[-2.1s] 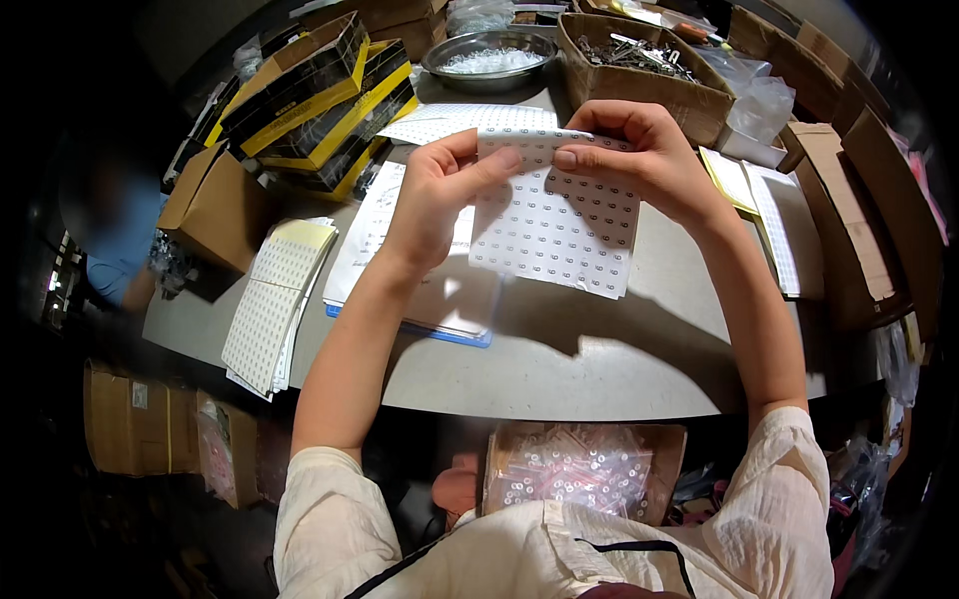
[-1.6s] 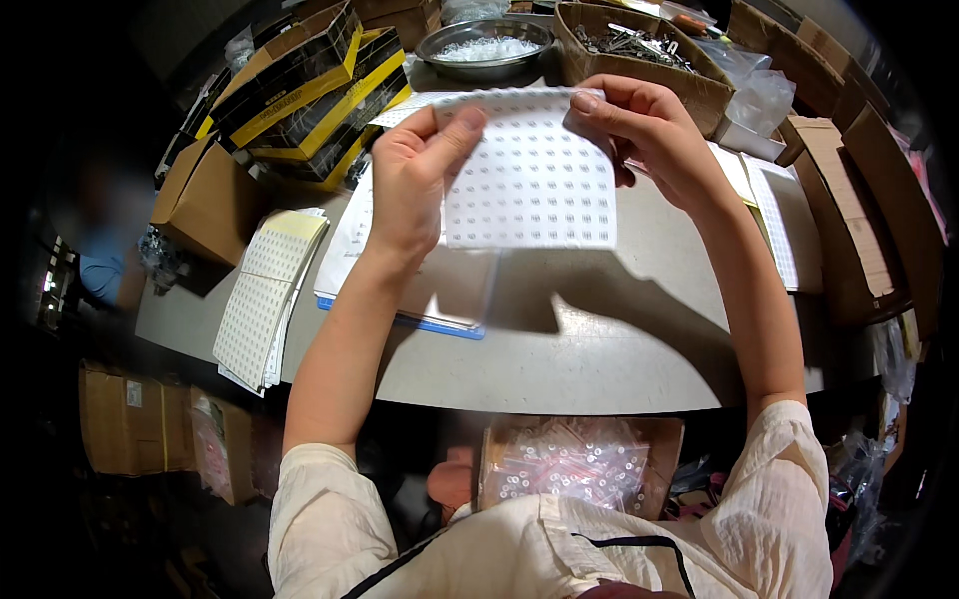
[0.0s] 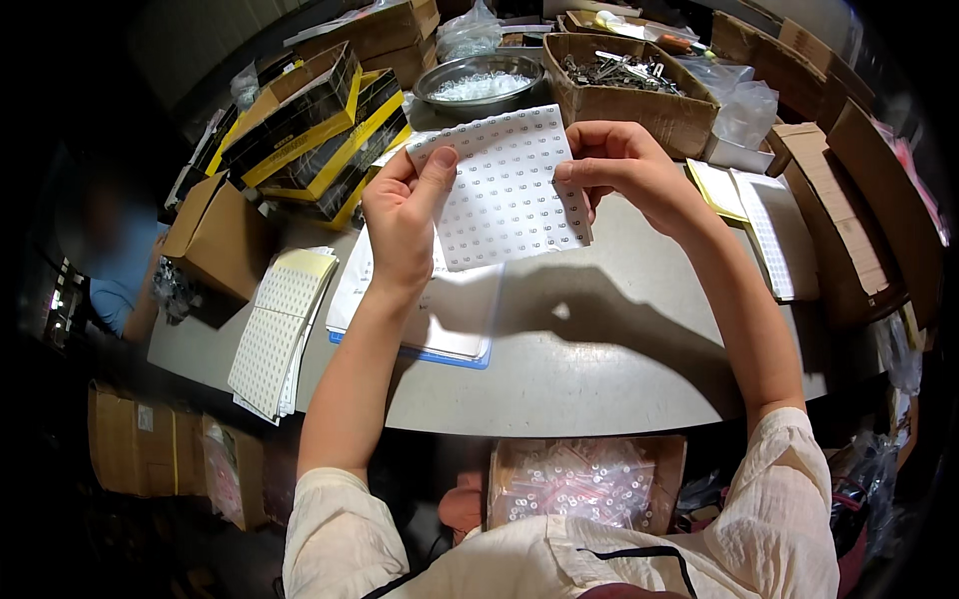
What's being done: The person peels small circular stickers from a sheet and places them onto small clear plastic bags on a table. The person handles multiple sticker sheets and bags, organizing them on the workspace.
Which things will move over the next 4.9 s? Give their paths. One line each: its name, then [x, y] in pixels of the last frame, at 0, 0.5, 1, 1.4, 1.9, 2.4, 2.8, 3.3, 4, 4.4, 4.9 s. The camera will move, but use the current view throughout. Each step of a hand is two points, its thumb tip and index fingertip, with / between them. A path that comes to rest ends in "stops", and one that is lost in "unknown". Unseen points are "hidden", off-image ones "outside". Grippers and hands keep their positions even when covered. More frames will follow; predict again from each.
folded white sticker sheet: [506, 189] [519, 198] [526, 210] [368, 127] [308, 130] [346, 119] [347, 127] [393, 125] [474, 199] [501, 226] [515, 243]
white sticker sheet: [486, 177] [486, 177] [486, 177] [486, 177] [486, 177] [486, 177] [486, 177] [486, 177] [544, 163] [480, 118] [485, 125]
left hand: [446, 152]/[452, 147] [459, 160]/[467, 154] [475, 162]/[486, 161] [295, 125]/[321, 116] [273, 145]/[281, 139] [285, 130]/[298, 138] [285, 140]/[301, 141] [323, 121]/[337, 124] [425, 154]/[438, 149] [458, 174]/[470, 170] [489, 206]/[498, 193]
right hand: [556, 171]/[561, 174] [566, 154]/[584, 175] [578, 138]/[580, 160] [589, 114]/[591, 138] [536, 220]/[526, 207] [375, 203]/[389, 187] [382, 227]/[377, 202] [555, 228]/[556, 201] [571, 137]/[560, 134] [548, 147]/[544, 136] [534, 169]/[542, 76]

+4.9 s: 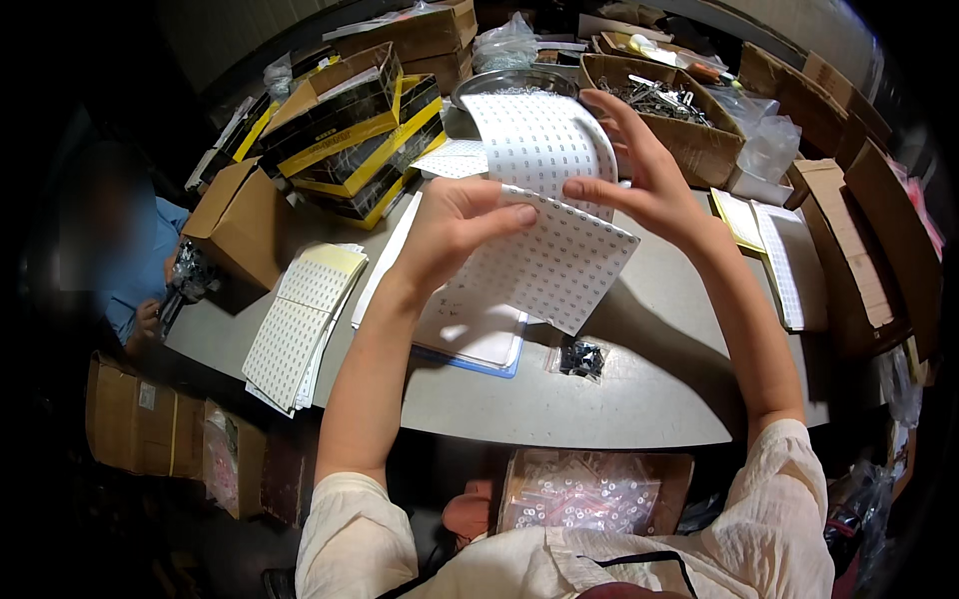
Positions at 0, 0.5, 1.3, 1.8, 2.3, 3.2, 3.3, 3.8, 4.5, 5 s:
folded white sticker sheet: [548, 259] [551, 280] [589, 314] [587, 306] [556, 287] [555, 298] [550, 282] [521, 252] [527, 262] [531, 269]
white sticker sheet: [542, 145] [701, 126] [687, 139] stops
white sticker sheet: [453, 162] [453, 162] [487, 170] [451, 166] [460, 178] [683, 91] [653, 106] [653, 106] [653, 105] [704, 113]
white sticker sheet: hidden [488, 151] [488, 151] [488, 151] [488, 151] [488, 151] [506, 158] [529, 176] [558, 192] [568, 190]
left hand: [527, 221]/[534, 209] [535, 227]/[543, 222] [582, 258]/[598, 251] [583, 249]/[602, 242] [549, 236]/[553, 246] [551, 238]/[553, 250] [539, 226]/[538, 240] [495, 192]/[508, 192] [502, 200]/[515, 198] [509, 199]/[521, 204]
right hand: [571, 189]/[583, 100] [728, 115]/[725, 110] [537, 175]/[535, 144] [511, 186]/[509, 169] [541, 193]/[528, 178] [603, 158]/[602, 123] [582, 183]/[576, 164] [587, 278]/[570, 263] [690, 115]/[687, 108] [762, 107]/[766, 109]

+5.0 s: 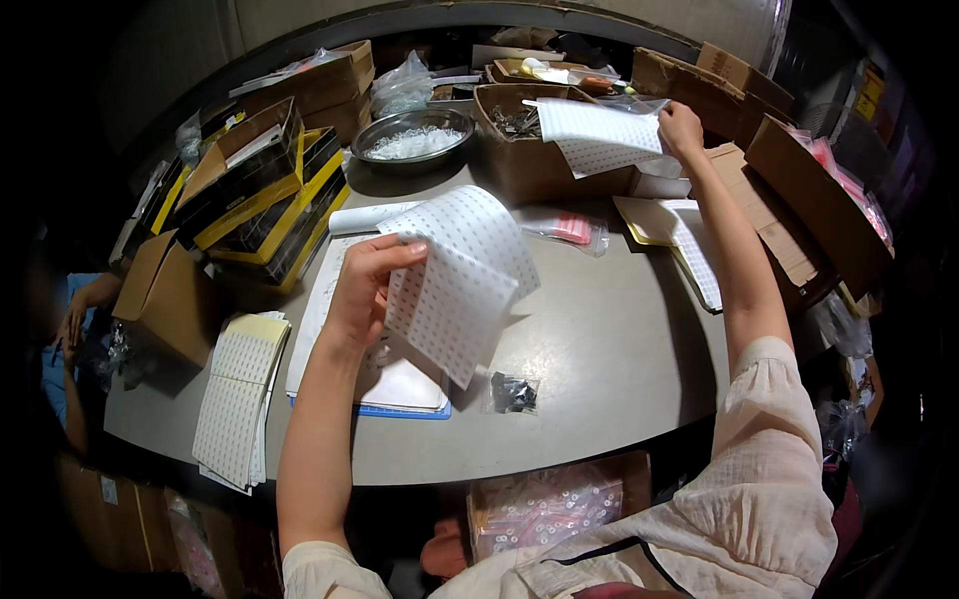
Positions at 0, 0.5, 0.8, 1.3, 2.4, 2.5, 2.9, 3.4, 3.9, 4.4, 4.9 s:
folded white sticker sheet: [450, 310] [467, 339] [479, 340] [500, 322] [501, 332] [488, 309] [456, 273] [467, 288] [475, 298] [484, 307] [499, 323]
white sticker sheet: [602, 124] [612, 146] stops
white sticker sheet: [474, 228] [468, 238] [487, 250] [497, 235] [527, 270] [516, 247] [480, 195] [492, 209] [507, 221] [519, 231] [527, 260]
left hand: [418, 245]/[431, 248] [453, 302]/[452, 301] [454, 304]/[468, 285] [480, 290]/[485, 277] [478, 291]/[485, 274] [454, 267]/[461, 249] [404, 234]/[408, 221] [423, 244]/[428, 228] [438, 256]/[442, 240] [446, 262]/[452, 250] [464, 279]/[472, 261]
right hand: [660, 108]/[665, 110] [509, 278]/[466, 200] [515, 270]/[478, 210] [525, 233]/[515, 196] [534, 283]/[517, 252] [535, 258]/[523, 234] [544, 244]/[534, 233] [544, 242]/[547, 245] [543, 232]/[550, 238] [547, 218]/[544, 223] [533, 237]/[527, 227]

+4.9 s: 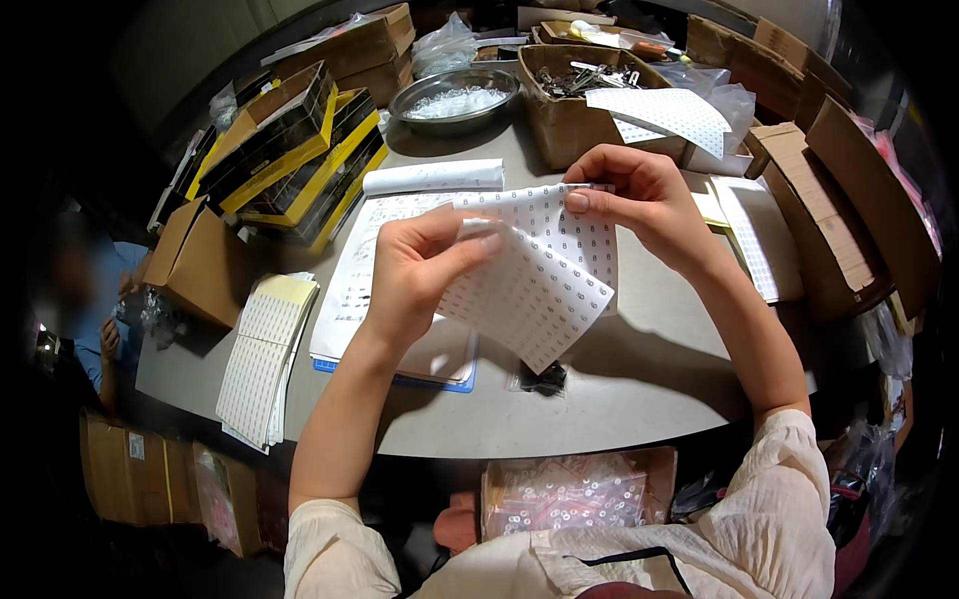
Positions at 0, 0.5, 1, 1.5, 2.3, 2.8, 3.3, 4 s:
folded white sticker sheet: [529, 295] [519, 298] [510, 292] [495, 268] [441, 236] stops
white sticker sheet: [557, 228] [553, 237] [535, 223] [510, 194] [502, 209] stops
small clear bag of black parts: [541, 379] [541, 379] [541, 379] [541, 379] [541, 379] [516, 374] [528, 369] [533, 359]
left hand: [492, 245]/[504, 226] [498, 250]/[507, 237] [492, 240]/[498, 222] [469, 215]/[474, 201] [400, 182]/[413, 175] [403, 178]/[416, 170] [396, 177]/[411, 167] [397, 171]/[408, 162]
right hand: [570, 203]/[566, 192] [580, 214]/[576, 198] [579, 209]/[567, 199] [579, 233]/[543, 186] [565, 337]/[489, 325] [542, 364]/[488, 348] [557, 349]/[501, 327] [564, 333]/[525, 295]

